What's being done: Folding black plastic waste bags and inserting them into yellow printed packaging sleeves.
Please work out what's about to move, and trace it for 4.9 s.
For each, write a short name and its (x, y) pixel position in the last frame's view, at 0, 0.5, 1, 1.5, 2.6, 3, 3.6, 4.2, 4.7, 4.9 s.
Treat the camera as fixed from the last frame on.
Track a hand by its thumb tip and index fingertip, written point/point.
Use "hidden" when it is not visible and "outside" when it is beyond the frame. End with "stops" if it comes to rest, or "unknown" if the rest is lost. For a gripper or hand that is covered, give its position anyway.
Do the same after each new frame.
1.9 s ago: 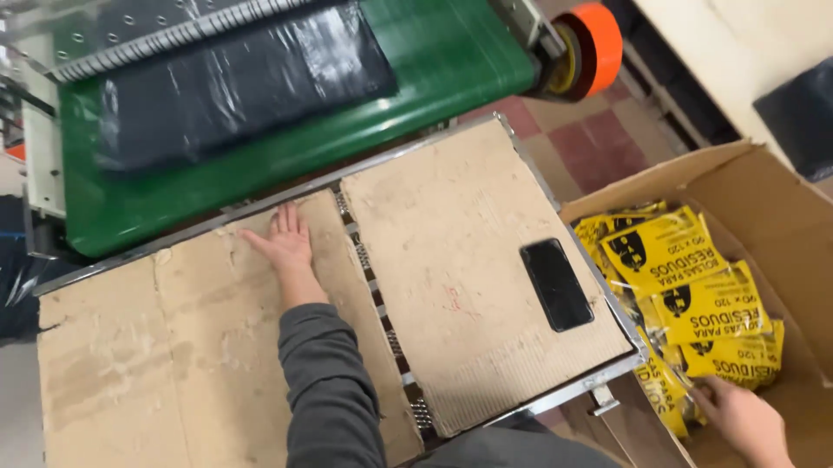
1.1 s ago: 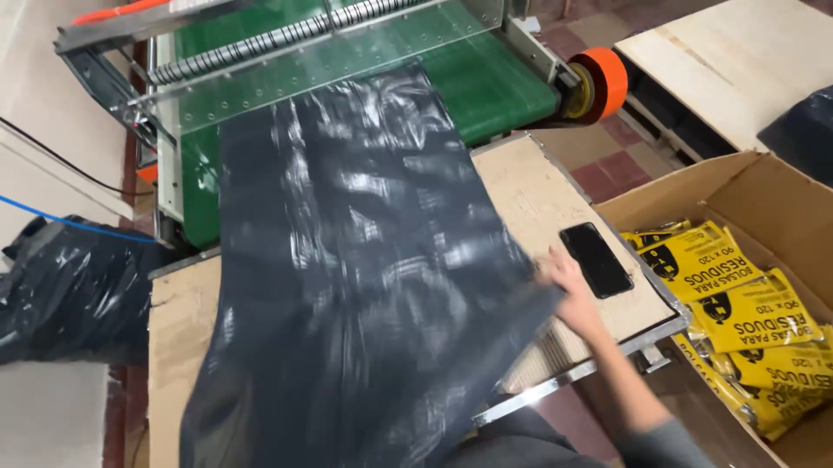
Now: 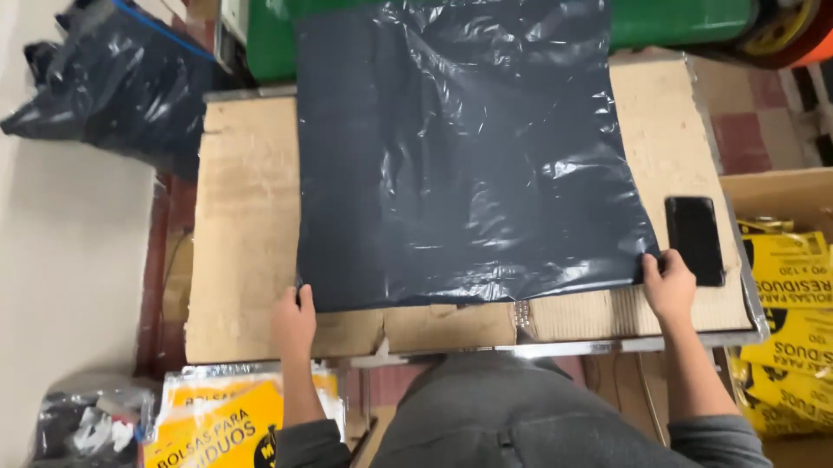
black plastic waste bag stack: (469, 156) (472, 198) (474, 179) (474, 176) (486, 192) (481, 160) (469, 214) (471, 214) (516, 258) (550, 246)
left hand: (306, 288)/(298, 299) (457, 295)/(448, 256) (412, 143)/(391, 110) (381, 87)/(382, 89) (332, 140)/(315, 115) (305, 116)/(310, 108) (463, 219)/(451, 181) (363, 301)/(334, 251) (448, 317)/(439, 314) (460, 245)/(461, 260)
right hand: (643, 255)/(655, 267) (479, 287)/(478, 250) (548, 109)/(575, 84) (590, 66)/(597, 67) (651, 117)/(641, 105) (664, 104)/(668, 96) (472, 209)/(474, 178) (557, 241)/(593, 208) (457, 343)/(454, 321) (521, 312)/(507, 309)

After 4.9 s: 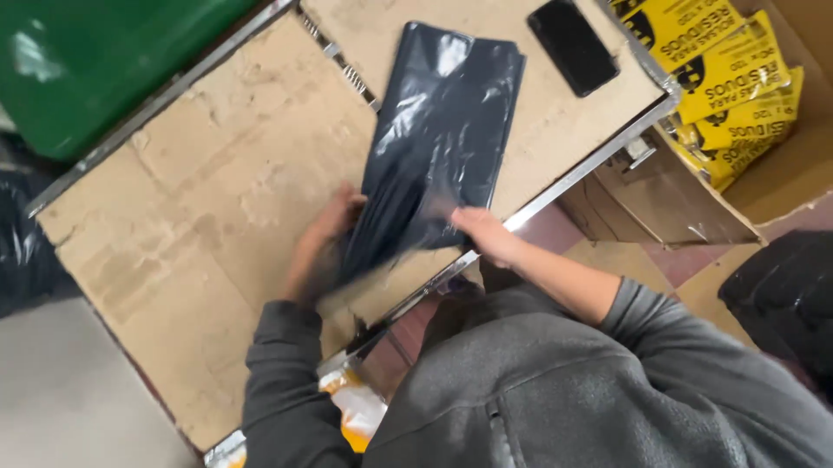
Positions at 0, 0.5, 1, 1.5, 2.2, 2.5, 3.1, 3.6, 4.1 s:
black plastic waste bag stack: (436, 149) (447, 135) (434, 121) (394, 127) (388, 165) (389, 168) (460, 176) (416, 208) (353, 191)
yellow printed packaging sleeve: (236, 443) (236, 443) (236, 443) (236, 443) outside outside (213, 278) (209, 293) (181, 315)
left hand: (364, 194)/(375, 205) (373, 157)/(361, 170) (412, 90)/(375, 66) (321, 298)/(308, 294) (325, 429)/(327, 427) outside (319, 246)/(304, 237) (296, 253)/(294, 255) (303, 304)/(280, 304)
right hand: (447, 225)/(437, 229) (485, 208)/(475, 204) (480, 117)/(485, 60) (423, 77)/(410, 65) (431, 138)/(426, 131) (432, 147)/(423, 140) (521, 146)/(512, 140) (461, 162)/(449, 158) (402, 162)/(394, 157)

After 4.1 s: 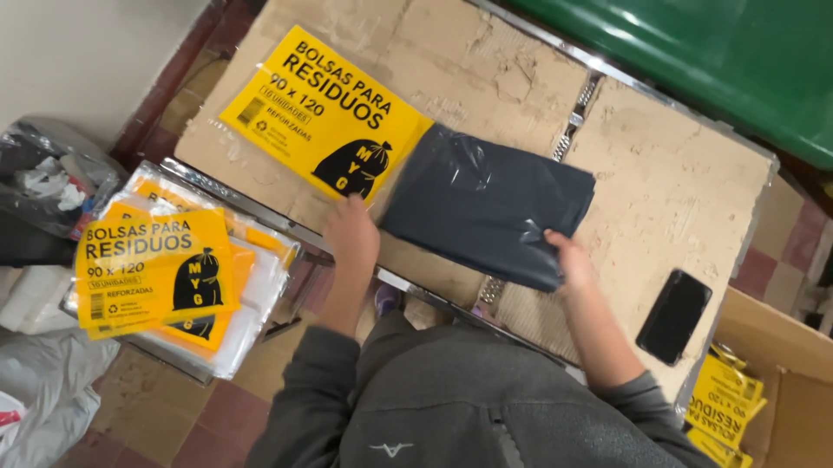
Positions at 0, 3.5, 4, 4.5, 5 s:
yellow printed packaging sleeve: (325, 120) (718, 460) stops
black plastic waste bag stack: hidden (562, 187) (573, 132) (575, 129) (544, 158)
left hand: (366, 216)/(356, 196) (213, 149)/(210, 131) (421, 66)/(387, 48) (364, 132)/(349, 136) (463, 246)/(474, 207)
right hand: (542, 237)/(537, 227) (633, 407)/(637, 398) (687, 228)/(686, 232) (655, 306)/(667, 313) (495, 255)/(512, 222)

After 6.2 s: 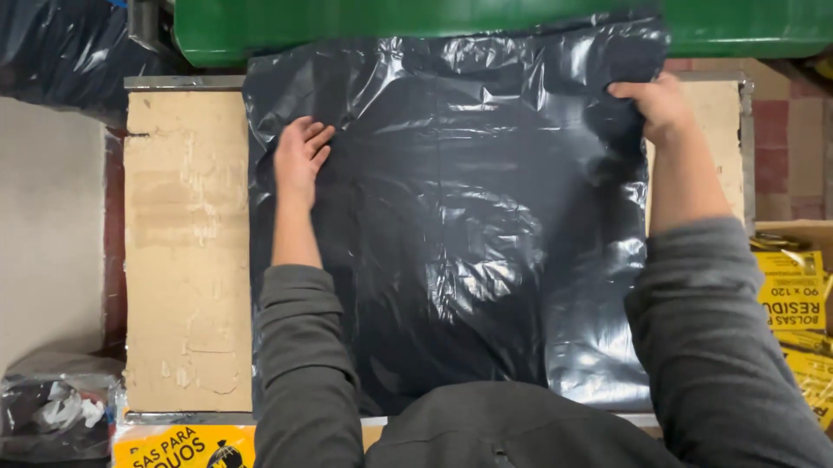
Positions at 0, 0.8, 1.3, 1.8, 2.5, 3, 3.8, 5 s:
black plastic waste bag stack: (449, 221) (444, 277) (443, 293) (434, 314) (449, 315) (506, 314) (540, 303) (455, 287)
yellow printed packaging sleeve: (185, 448) (185, 448) (185, 448) (185, 448) (185, 448) hidden hidden outside
left hand: (295, 123)/(308, 117) (269, 177)/(269, 154) (255, 361)/(259, 340) (422, 304)/(408, 264) (311, 387)/(308, 382) (398, 292)/(399, 294) (546, 289)/(554, 252) (240, 442)/(213, 448)
right hand: (614, 88)/(616, 73) (619, 164)/(623, 155) (641, 354)/(636, 338) (429, 309)/(446, 267) (381, 403)/(381, 368) (529, 393)/(500, 384) (551, 338)/(585, 288) (506, 306)/(502, 293)

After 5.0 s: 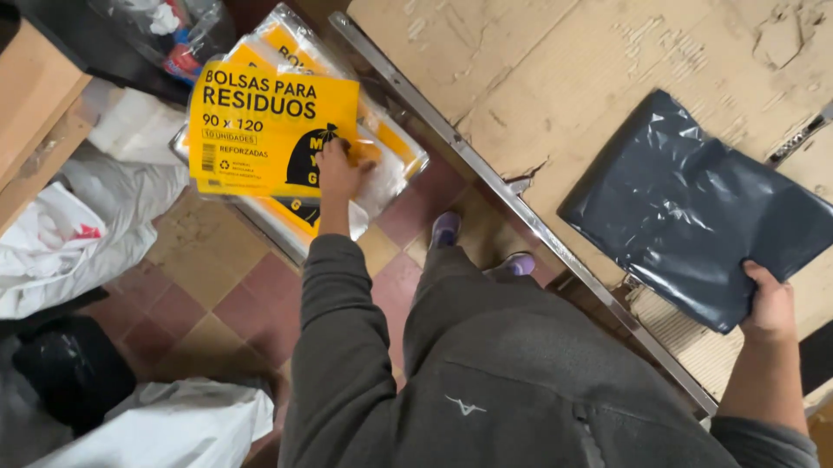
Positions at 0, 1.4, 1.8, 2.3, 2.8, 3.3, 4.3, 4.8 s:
black plastic waste bag stack: (696, 214) (711, 304) (680, 300) (709, 206) (756, 195) (754, 197) (650, 226) (614, 210)
yellow printed packaging sleeve: (276, 133) (687, 59) (810, 89) outside outside outside (801, 12) outside
left hand: (371, 164)/(347, 145) (664, 136)/(675, 112) (675, 183)/(687, 174) (597, 130)/(619, 99) (646, 124)/(680, 100) (702, 88)/(701, 83) (594, 110)/(596, 105) (591, 88)/(592, 81)
right hand: (746, 264)/(742, 253) (761, 362)/(763, 346) (735, 354)/(732, 338) (721, 273)/(730, 259) (789, 259)/(781, 249) (764, 257)/(758, 249) (635, 160)/(662, 132) (744, 162)/(745, 162)

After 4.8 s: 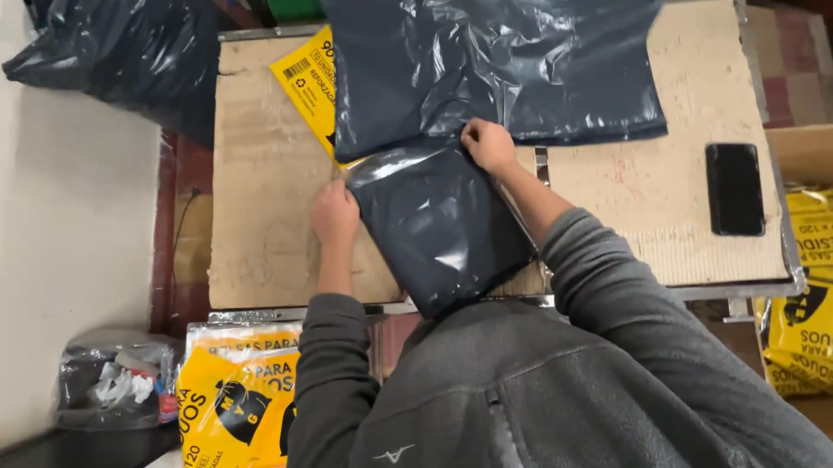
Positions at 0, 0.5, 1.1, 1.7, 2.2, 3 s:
black plastic waste bag stack: (440, 227) (413, 241) (403, 244) (409, 255) (415, 245) (398, 256)
yellow printed packaging sleeve: (319, 97) (316, 112) (308, 110) (317, 114) (319, 117) (319, 142)
left hand: (345, 191)/(342, 187) (318, 200)/(325, 200) (298, 212)/(304, 202) (346, 206)/(328, 189) (327, 185)/(312, 183) (306, 206)/(306, 212)
right hand: (464, 136)/(467, 135) (428, 158)/(434, 153) (398, 169)/(399, 164) (383, 185)/(375, 171) (380, 182)/(382, 176) (385, 204)/(388, 199)

